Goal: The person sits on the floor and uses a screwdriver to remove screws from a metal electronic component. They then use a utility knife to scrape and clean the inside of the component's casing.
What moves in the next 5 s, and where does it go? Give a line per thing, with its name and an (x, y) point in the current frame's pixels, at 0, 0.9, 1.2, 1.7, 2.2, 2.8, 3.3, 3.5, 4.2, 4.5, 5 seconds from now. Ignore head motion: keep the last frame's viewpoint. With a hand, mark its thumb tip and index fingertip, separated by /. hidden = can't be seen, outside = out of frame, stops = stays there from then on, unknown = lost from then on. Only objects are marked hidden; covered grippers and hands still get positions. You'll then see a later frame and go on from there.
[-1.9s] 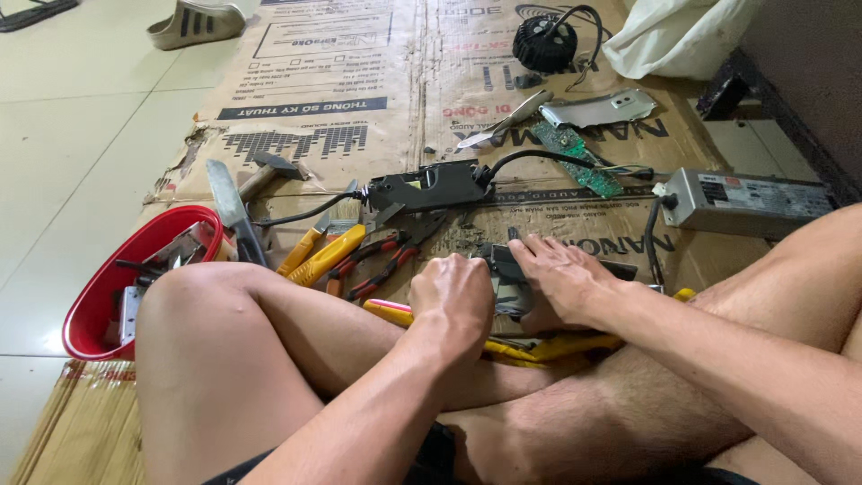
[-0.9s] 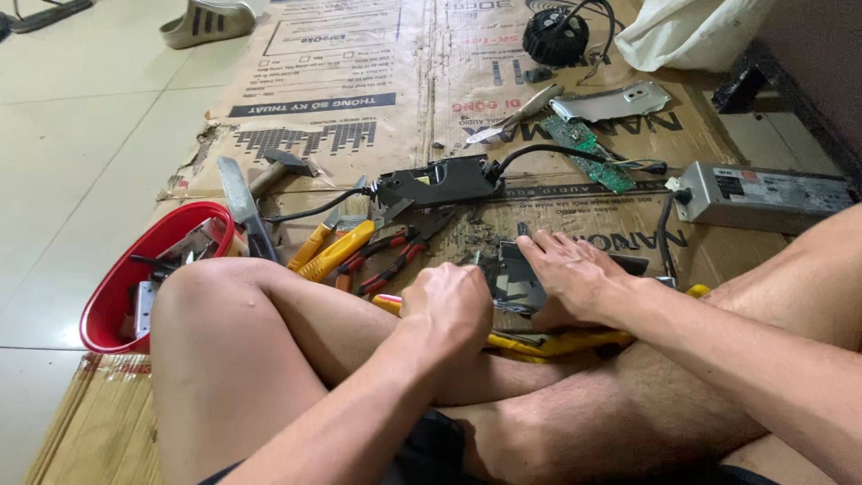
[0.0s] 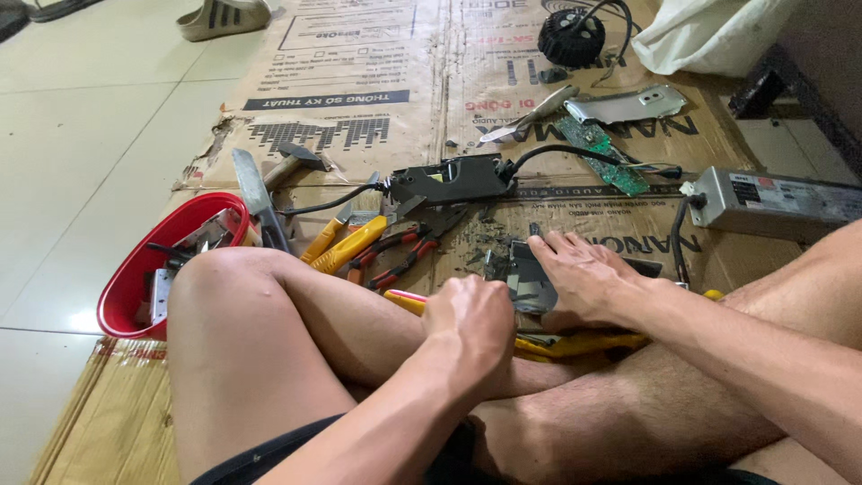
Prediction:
thin metal scraping tool: (486, 268) (482, 284) (480, 290) hidden hidden hidden hidden hidden hidden hidden (470, 302)
left hand: (495, 315)/(486, 321) (468, 285)/(463, 297) (463, 291)/(453, 292) (469, 282)/(466, 288) (473, 292)/(472, 295) (474, 291)/(478, 293) (484, 297)/(487, 300) (478, 288)/(480, 293) (545, 355)/(530, 346) (498, 318)/(493, 315) (456, 299)/(461, 306)
right hand: (545, 324)/(533, 239) (546, 319)/(529, 236) (555, 322)/(520, 238) stops

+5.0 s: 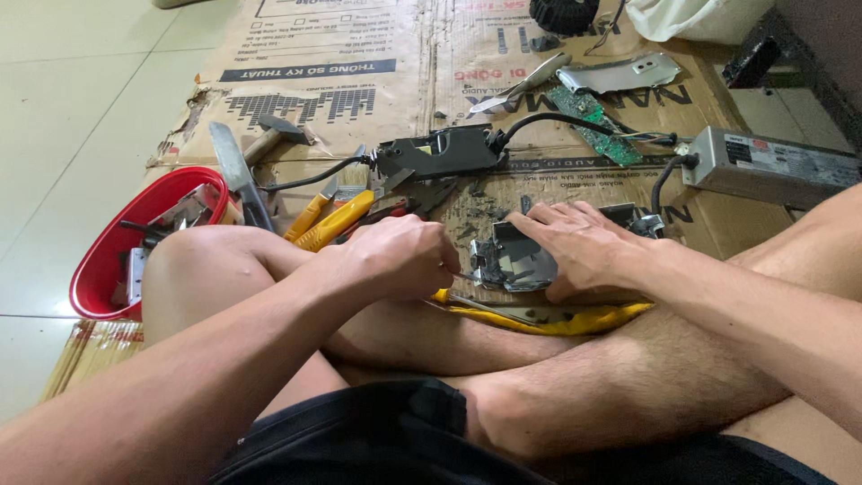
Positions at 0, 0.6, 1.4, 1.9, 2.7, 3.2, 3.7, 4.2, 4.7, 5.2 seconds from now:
open metal casing: (563, 249) (564, 247) (570, 248) (564, 249) (563, 250) (568, 250) (579, 239) (580, 245) (580, 247) (573, 261)
thin metal scraping tool: (463, 278) (467, 275) hidden hidden hidden hidden hidden (485, 262) (475, 242) (478, 241)
left hand: (449, 274)/(454, 282) (455, 274)/(463, 278) (473, 275)/(470, 290) (459, 281)/(465, 292) (478, 284)/(481, 291) (466, 300)/(472, 300) (480, 274)/(491, 274) (478, 269)/(479, 271) (474, 251)/(470, 251) (474, 251)/(470, 254)
right hand: (555, 298)/(508, 214) (556, 302)/(507, 212) (568, 273)/(502, 208) (552, 298)/(509, 218) (554, 299)/(504, 213) (555, 297)/(510, 211) (543, 267)/(483, 267) (503, 290)/(513, 279) (507, 287)/(519, 271) (533, 243)/(537, 220)

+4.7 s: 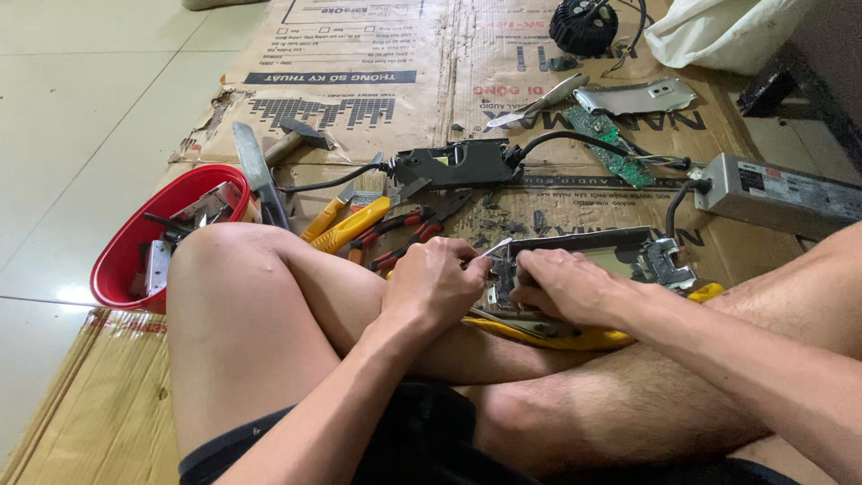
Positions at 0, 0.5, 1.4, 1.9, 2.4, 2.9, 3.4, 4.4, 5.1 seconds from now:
left hand: (486, 262)/(482, 262) (487, 262)/(482, 265) (506, 315)/(498, 327) (506, 306)/(497, 307) (508, 313)/(494, 307) (506, 298)/(499, 302) (513, 313)/(511, 318) (512, 287)/(502, 293) (511, 285)/(502, 295)
right hand: (516, 299)/(528, 284) (543, 258)/(547, 235) (517, 322)/(527, 235) (519, 317)/(536, 237) (520, 318)/(540, 234) (527, 312)/(537, 239) (530, 313)/(541, 236) (559, 276)/(531, 245) (549, 276)/(537, 237)

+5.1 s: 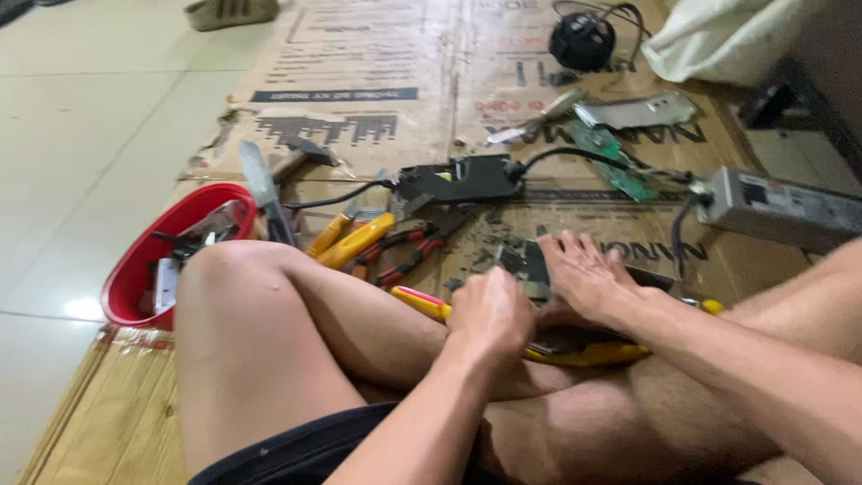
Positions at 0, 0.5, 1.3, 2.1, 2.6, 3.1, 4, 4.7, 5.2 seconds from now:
left hand: (512, 299)/(504, 308) (519, 315)/(504, 313) (510, 288)/(509, 299) (516, 308)/(504, 314) (533, 293)/(515, 295) (505, 309)/(499, 319) (503, 299)/(492, 313) (500, 286)/(490, 296) (493, 289)/(488, 303)
right hand: (551, 289)/(538, 249) (559, 281)/(540, 248) (552, 286)/(527, 255) (556, 290)/(542, 246) (550, 283)/(528, 243) (531, 318)/(538, 244) (530, 324)/(541, 245) (527, 310)/(545, 245) (519, 320)/(546, 245)

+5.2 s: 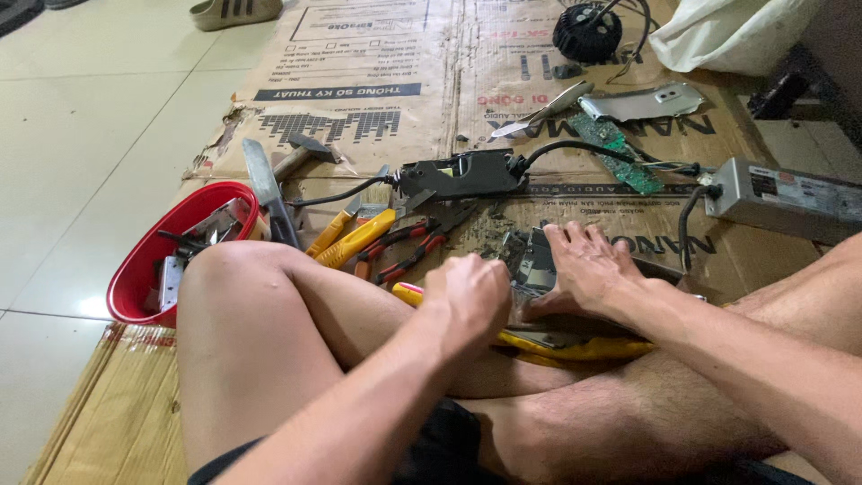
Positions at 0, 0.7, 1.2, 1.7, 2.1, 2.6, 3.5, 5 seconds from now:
left hand: (495, 285)/(491, 299) (497, 313)/(496, 317) (493, 298)/(492, 296) (486, 301)/(497, 310) (496, 292)/(507, 297) (515, 283)/(510, 283) (527, 307)/(525, 318) (512, 311)/(507, 317)
right hand: (522, 316)/(549, 240) (532, 312)/(547, 243) (542, 294)/(540, 241) (527, 320)/(549, 239) (529, 323)/(545, 241) (526, 326)/(546, 245) (553, 273)/(544, 245) (554, 288)/(550, 247)

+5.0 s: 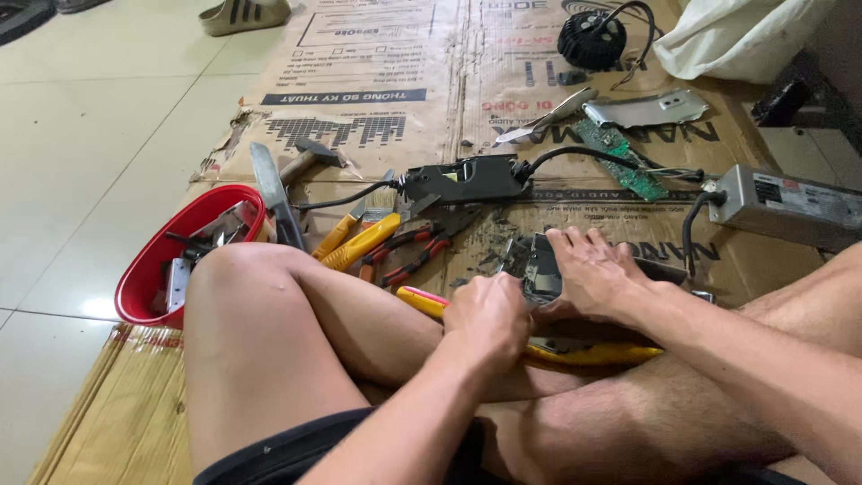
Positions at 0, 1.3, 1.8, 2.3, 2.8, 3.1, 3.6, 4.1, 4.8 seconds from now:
open metal casing: (595, 275) (574, 216) (565, 232) (547, 281) (550, 296) (549, 296) (551, 292) (546, 293) (546, 300)
left hand: (515, 314)/(510, 320) (555, 252)/(553, 243) (565, 260)/(558, 270) (559, 270)/(547, 283) (551, 294)/(549, 315) (566, 291)/(555, 305) (585, 276)/(558, 285) (569, 263)/(555, 264) (544, 276)/(543, 290)
right hand: (557, 292)/(553, 251) (602, 196)/(606, 198) (575, 246)/(575, 261) (545, 271)/(541, 287) (551, 306)/(552, 313) (556, 303)/(560, 316) (563, 298)/(563, 306) (548, 293)/(546, 296) (549, 295)/(561, 297)

